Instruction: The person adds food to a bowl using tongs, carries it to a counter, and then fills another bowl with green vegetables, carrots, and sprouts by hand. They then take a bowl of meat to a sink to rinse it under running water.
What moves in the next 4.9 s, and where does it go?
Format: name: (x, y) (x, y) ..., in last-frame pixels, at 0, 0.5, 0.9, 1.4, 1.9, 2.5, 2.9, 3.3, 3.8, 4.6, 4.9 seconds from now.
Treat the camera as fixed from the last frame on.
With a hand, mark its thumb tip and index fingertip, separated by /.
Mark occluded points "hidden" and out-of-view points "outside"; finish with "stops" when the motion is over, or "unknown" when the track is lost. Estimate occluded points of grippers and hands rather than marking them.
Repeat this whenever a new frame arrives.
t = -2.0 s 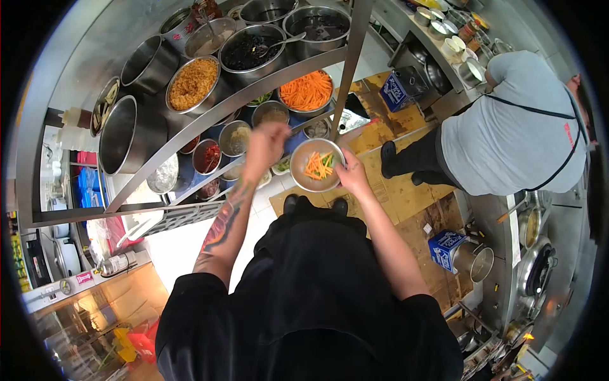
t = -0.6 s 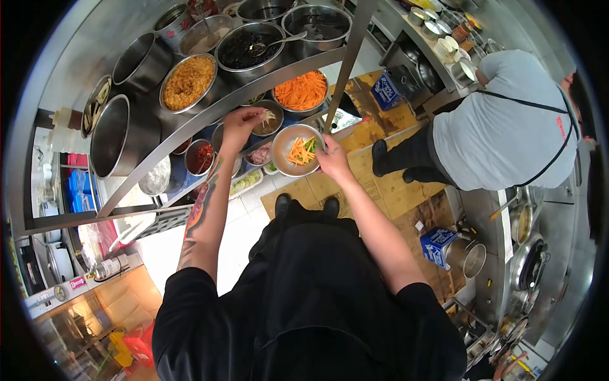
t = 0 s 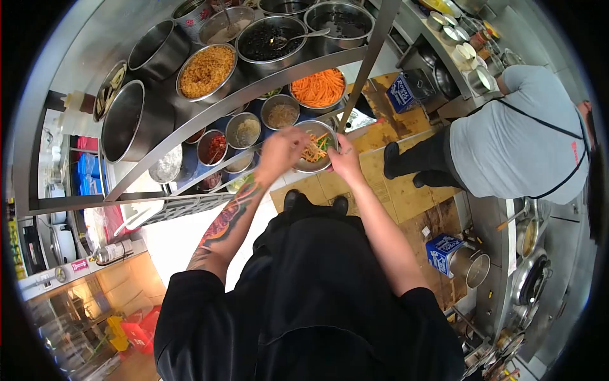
steel bowl of shredded vegetables: (313, 147) (307, 155) (301, 151) (287, 146) (276, 138) (276, 140) (217, 179) (197, 219) (193, 233) (143, 308) (174, 356)
red pepper strips: hidden hidden hidden hidden hidden (274, 140) (222, 177) (200, 215) (196, 230) (146, 305) (176, 354)
left hand: (305, 140)/(307, 136) (228, 102)/(223, 98) (229, 95)/(224, 91) (223, 86)/(219, 82) (205, 89)/(216, 85) (256, 132)/(254, 117) (198, 188)/(202, 173) (181, 232)/(180, 217) (182, 250)/(179, 239) (143, 319)/(141, 314) (177, 363)/(176, 363)
right hand: (330, 145)/(331, 132) (328, 151)/(328, 138) (322, 146)/(321, 133) (307, 143)/(306, 130) (297, 134)/(298, 121) (298, 138)/(299, 123) (165, 116)/(176, 119) (153, 40)/(145, 39) (130, 40)/(135, 37) (158, 250)/(156, 245) (138, 267)/(139, 266)

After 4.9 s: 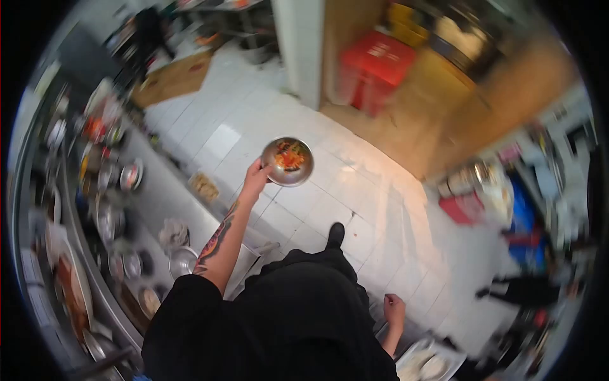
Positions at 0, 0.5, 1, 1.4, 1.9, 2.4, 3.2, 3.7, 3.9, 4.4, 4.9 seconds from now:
steel bowl of shredded vegetables: (287, 162) (161, 189) (149, 183) (149, 183) (149, 183) (149, 183) (153, 186) (147, 174) (149, 175) (146, 153) (127, 133)
white dish: hidden hidden hidden hidden hidden hidden (59, 125) (155, 160) (155, 160) (141, 147) hidden
red pepper strips: (288, 160) (165, 192) (155, 186) (155, 186) (155, 186) (155, 186) hidden hidden hidden hidden hidden
gray cleaning rag: (174, 234) (174, 234) (168, 231) (172, 228) (171, 220) stops
left hand: (273, 162)/(275, 154) (159, 196)/(160, 198) (158, 216)/(151, 220) (171, 207)/(166, 213) (198, 171)/(192, 180) (187, 184)/(181, 192) (159, 188)/(163, 196) (149, 181)/(153, 184) (153, 181)/(160, 183) (169, 200)/(171, 213) (128, 168)/(133, 174)
right hand: (389, 295)/(388, 292) (311, 62)/(310, 58) (198, 94)/(197, 95) (151, 112)/(149, 117) (160, 150)/(162, 156) unknown

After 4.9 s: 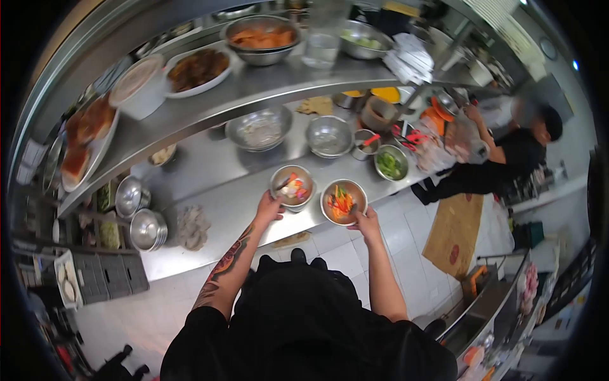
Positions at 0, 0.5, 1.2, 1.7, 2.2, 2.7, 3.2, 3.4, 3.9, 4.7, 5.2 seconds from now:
steel bowl of shredded vegetables: (344, 202) (330, 184) (323, 180) (323, 180) (323, 180) hidden hidden hidden hidden hidden hidden
steel bowl with raw meat residue: hidden hidden hidden hidden (203, 159) (364, 204) (481, 292) (494, 307) (509, 305) (506, 327) (504, 328)
steel bowl of garlic and red pepper pieces: (292, 187) (271, 193) (272, 192) (272, 192) (272, 192) (272, 192) hidden hidden hidden hidden hidden
gray cleaning rag: (192, 228) (192, 228) (190, 231) (207, 237) hidden hidden hidden hidden hidden hidden hidden
left hand: (283, 193)/(278, 193) (257, 196)/(253, 196) (200, 210)/(199, 210) (213, 134)/(215, 135) (200, 167)/(202, 167) (367, 215)/(361, 212) (483, 280)/(482, 280) (494, 297)/(494, 295) (508, 300)/(507, 299) (496, 323)/(494, 325) (503, 323)/(501, 325)
right hand: (357, 210)/(356, 202) (342, 189)/(340, 185) (335, 204)/(334, 204) (341, 310)/(350, 307) (353, 344)/(352, 345) (431, 303)/(431, 301) (469, 323)/(468, 323) (471, 337)/(468, 336) (504, 323)/(503, 322) (507, 320)/(503, 324) (497, 320)/(500, 324)

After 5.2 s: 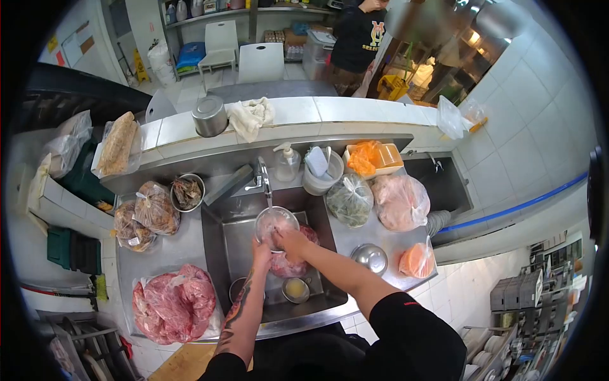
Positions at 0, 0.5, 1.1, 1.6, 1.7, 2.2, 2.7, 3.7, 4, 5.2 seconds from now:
steel bowl with raw meat residue: (276, 228) (276, 229) (278, 222) (277, 229) (279, 234) (261, 234) (273, 237) (293, 255) (303, 285) (323, 322)
left hand: (265, 234)/(264, 229) (264, 232)/(261, 225) (281, 214)/(278, 208) (252, 217)/(255, 210) (261, 219)/(262, 212) (252, 242)/(241, 231) (266, 246)/(252, 229) (286, 225)/(281, 231) (273, 255)/(272, 251) (344, 319)/(343, 309)
right hand: (289, 259)/(270, 236) (286, 264)/(269, 242) (283, 205)/(275, 209) (293, 212)/(280, 213) (289, 208)/(280, 213) (274, 254)/(271, 242) (282, 243)/(287, 244) (294, 258)/(294, 260) (305, 284)/(305, 289) (324, 328)/(325, 319)

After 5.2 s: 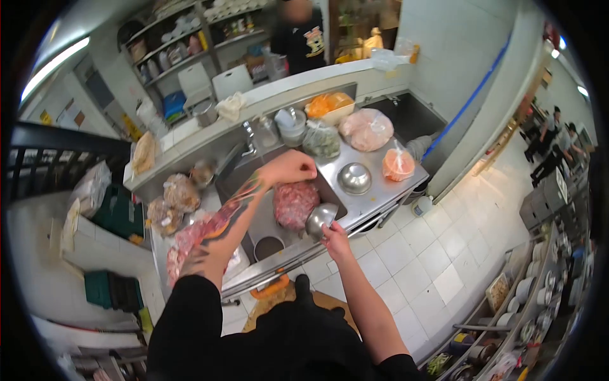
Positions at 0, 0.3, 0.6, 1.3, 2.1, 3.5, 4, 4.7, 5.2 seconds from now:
steel bowl with raw meat residue: (322, 220) (348, 235) (385, 285) (378, 335) (338, 246) (357, 179) stops
left hand: (313, 175)/(312, 171) (266, 93)/(263, 102) (227, 76)/(218, 90) (283, 207)/(280, 206) (324, 246)/(324, 243) (299, 201)/(294, 197) (351, 224)/(348, 221) (330, 294)/(324, 292) (323, 284)/(316, 280)
right hand: (323, 223)/(322, 217) (354, 250)/(353, 242) (386, 294)/(386, 287) (378, 337)/(379, 338) (356, 261)/(358, 260) (367, 175)/(372, 163) (433, 220)/(433, 214) (420, 253)/(420, 248) (384, 276)/(374, 279)

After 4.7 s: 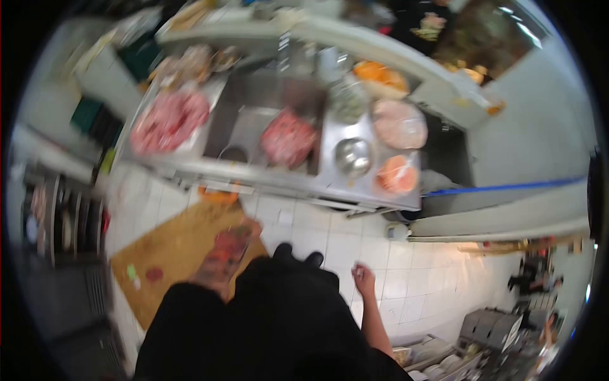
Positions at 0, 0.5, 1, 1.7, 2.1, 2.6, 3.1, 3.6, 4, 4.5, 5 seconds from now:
left hand: (250, 236)/(247, 230) (249, 222)/(247, 215) (257, 219)/(256, 214) (224, 222)/(220, 220) (231, 243)/(233, 236) (216, 236)/(211, 232) (226, 250)/(223, 245) (272, 111)/(272, 111) (275, 75)/(280, 83) (288, 74)/(281, 79) (287, 84)/(287, 87)
right hand: (353, 268)/(358, 264) (282, 256)/(269, 249) (257, 270)/(237, 250) (348, 258)/(344, 249) (367, 308)/(366, 303) (371, 288)/(370, 281) (378, 265)/(377, 258) (338, 158)/(334, 156) (282, 71)/(280, 71) (280, 90)/(280, 92) (280, 75)/(278, 80)

